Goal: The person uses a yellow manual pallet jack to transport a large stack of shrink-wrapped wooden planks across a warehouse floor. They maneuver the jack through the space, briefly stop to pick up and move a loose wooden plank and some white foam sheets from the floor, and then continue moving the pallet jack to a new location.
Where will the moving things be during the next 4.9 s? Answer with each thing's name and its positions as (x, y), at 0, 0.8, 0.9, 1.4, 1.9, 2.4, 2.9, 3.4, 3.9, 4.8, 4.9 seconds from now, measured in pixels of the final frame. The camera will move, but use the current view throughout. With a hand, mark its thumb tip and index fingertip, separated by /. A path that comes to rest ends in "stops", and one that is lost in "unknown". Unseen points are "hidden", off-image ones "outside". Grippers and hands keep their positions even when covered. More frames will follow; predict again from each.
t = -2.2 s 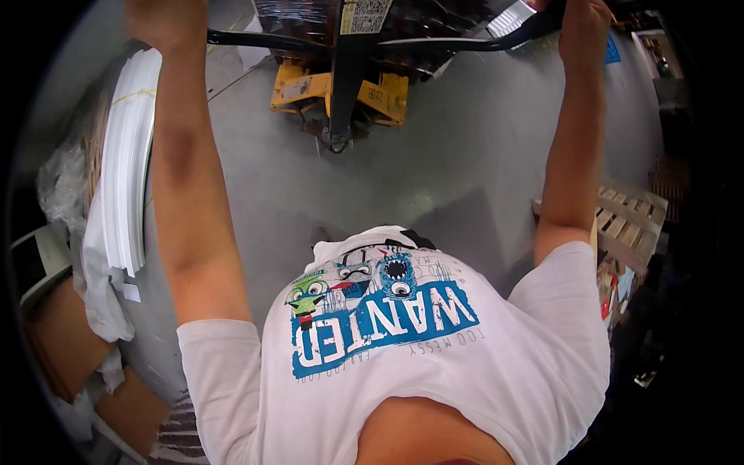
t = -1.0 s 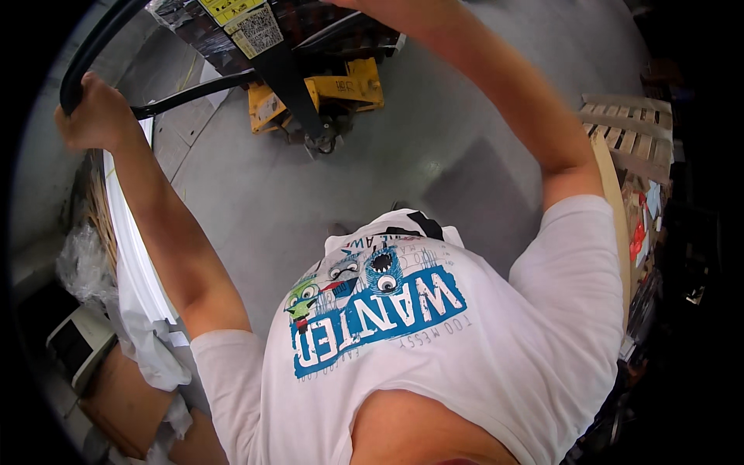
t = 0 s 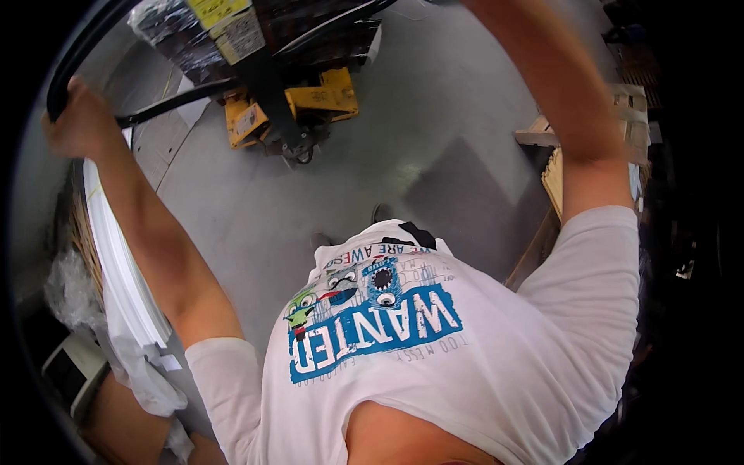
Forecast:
yellow manual pallet jack: (287, 107) (400, 84) (383, 85) (373, 89) (377, 79) (369, 64) (356, 79) (330, 55) (212, 84) (175, 147) (177, 143)
shrink-wrapped stack of dark wooden planks: (256, 35) outside outside outside outside outside (339, 28) outside outside (214, 23) (220, 22)
left hand: (82, 81)/(81, 93) (69, 95)/(71, 104) (46, 124)/(51, 125) (48, 128)/(46, 130) (56, 116)/(59, 118) (64, 111)/(61, 113) outside outside outside (129, 86)/(129, 90) (124, 83)/(123, 89)
right hand: outside outside outside outside outside outside (546, 15)/(537, 21) (543, 62)/(542, 73) (405, 152)/(403, 160) (216, 273)/(217, 292) (216, 280)/(216, 299)

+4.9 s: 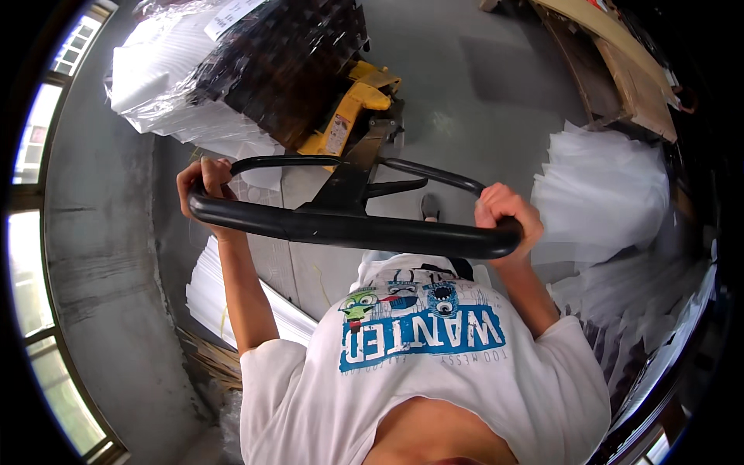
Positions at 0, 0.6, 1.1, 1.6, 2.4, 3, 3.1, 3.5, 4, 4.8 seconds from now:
yellow manual pallet jack: (356, 114) (361, 121) (361, 115) (370, 117) (366, 139) (396, 144) (389, 153) (406, 170) (454, 234) (486, 338)
shrink-wrapped stack of dark wooden planks: (244, 72) (226, 82) stops
left hand: (206, 156)/(209, 164) (196, 37)/(200, 48) (217, 8)/(219, 8) outside (389, 95)/(383, 95) (554, 315)/(550, 294) (559, 325)/(552, 311) (554, 368)/(549, 357) (568, 427)/(572, 419) outside
right hand: (481, 198)/(496, 211) (551, 7)/(485, 28) outside outside (591, 133)/(549, 67) (614, 195)/(610, 197) (599, 221)/(598, 216) (599, 282)/(599, 275) (617, 355)/(619, 350) (633, 434)/(645, 429)

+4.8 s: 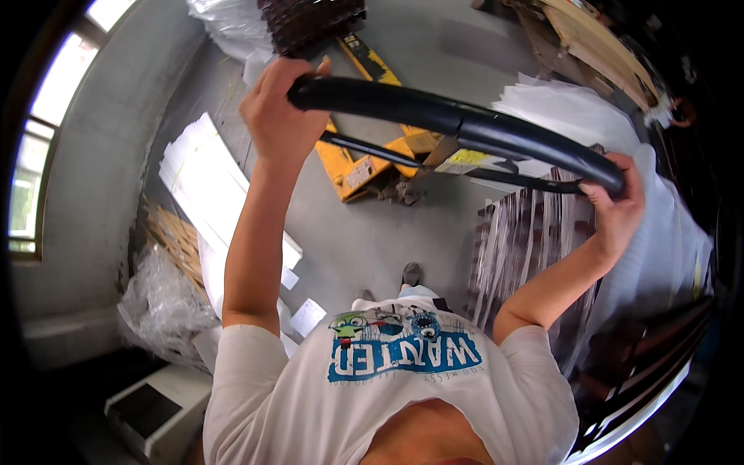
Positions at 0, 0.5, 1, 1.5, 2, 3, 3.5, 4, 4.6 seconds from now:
yellow manual pallet jack: (378, 163) (385, 215) (389, 230) (385, 217) (339, 212) (312, 202) (312, 202) (312, 202) (340, 115)
left hand: (326, 69)/(304, 74) (265, 218)/(244, 233) outside/(412, 463) (420, 442)/(353, 416) (181, 371)/(176, 370) (242, 346)/(245, 350) (395, 159)/(393, 166) (373, 107)/(356, 111) (358, 102)/(351, 111)
right hand: (576, 175)/(600, 158) (563, 358)/(579, 344) (601, 199)/(610, 199) (486, 79)/(503, 96) (239, 111)/(252, 89) (373, 116)/(368, 106) (424, 72)/(423, 68) (384, 67)/(378, 65) (359, 70)/(357, 66)

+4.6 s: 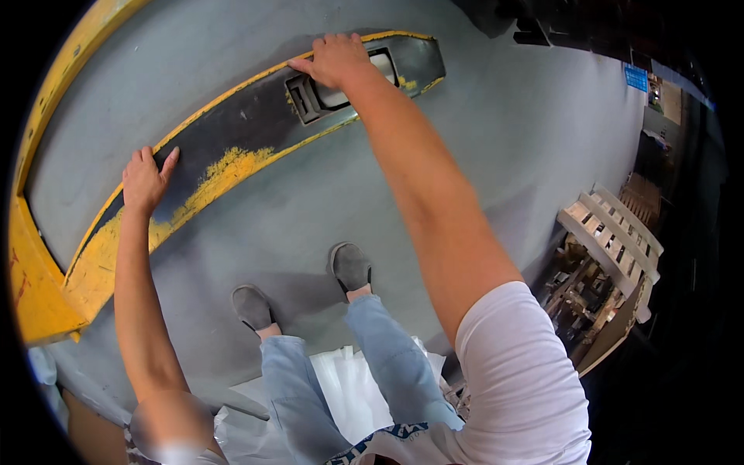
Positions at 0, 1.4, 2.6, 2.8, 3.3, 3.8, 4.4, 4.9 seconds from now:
left hand: (176, 151)/(151, 156) (99, 289)/(133, 314) unknown
right hand: (292, 64)/(319, 45) (398, 190)/(395, 130) unknown

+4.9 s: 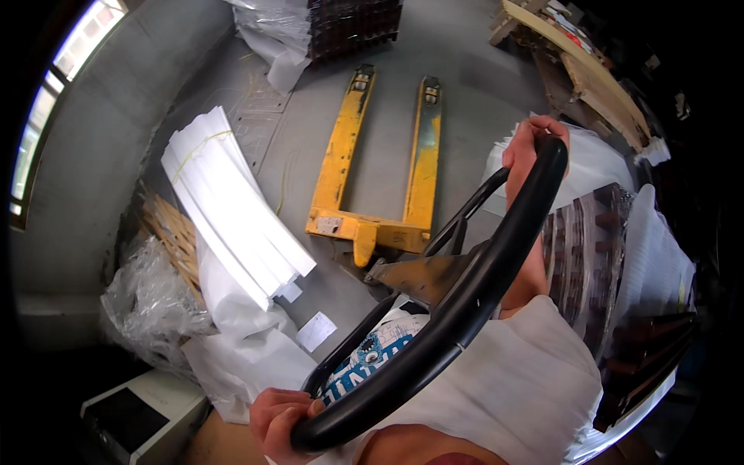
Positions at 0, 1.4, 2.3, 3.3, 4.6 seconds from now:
yellow manual pallet jack: (369, 230) (333, 142) (386, 94) (445, 53) (447, 10)
left hand: (323, 418)/(291, 407) (183, 21)/(182, 29) outside outside outside
right hand: (534, 129)/(532, 120) (244, 52)/(252, 22) outside outside outside

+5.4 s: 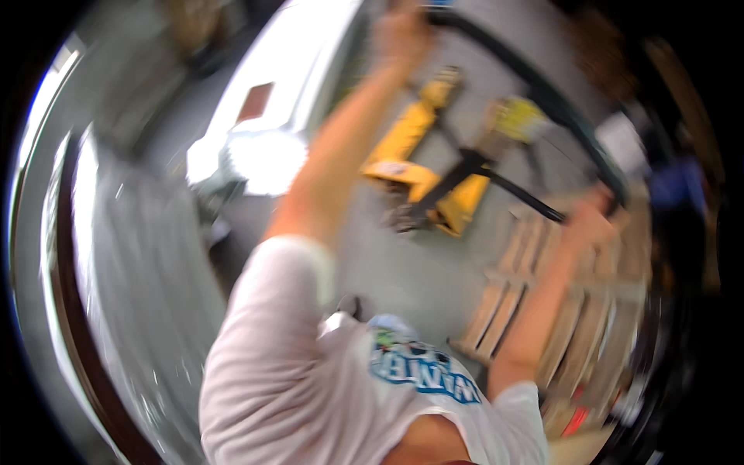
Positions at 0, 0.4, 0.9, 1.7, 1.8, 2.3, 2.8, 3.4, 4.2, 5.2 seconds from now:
yellow manual pallet jack: (424, 180) (473, 98) (522, 31) outside outside outside outside outside outside outside
left hand: (426, 26)/(421, 21) outside outside outside outside outside outside outside outside outside
right hand: (600, 186)/(607, 186) (601, 89)/(605, 94) (593, 44)/(595, 47) (572, 5)/(573, 6) (569, 3)/(570, 4) outside outside outside outside outside

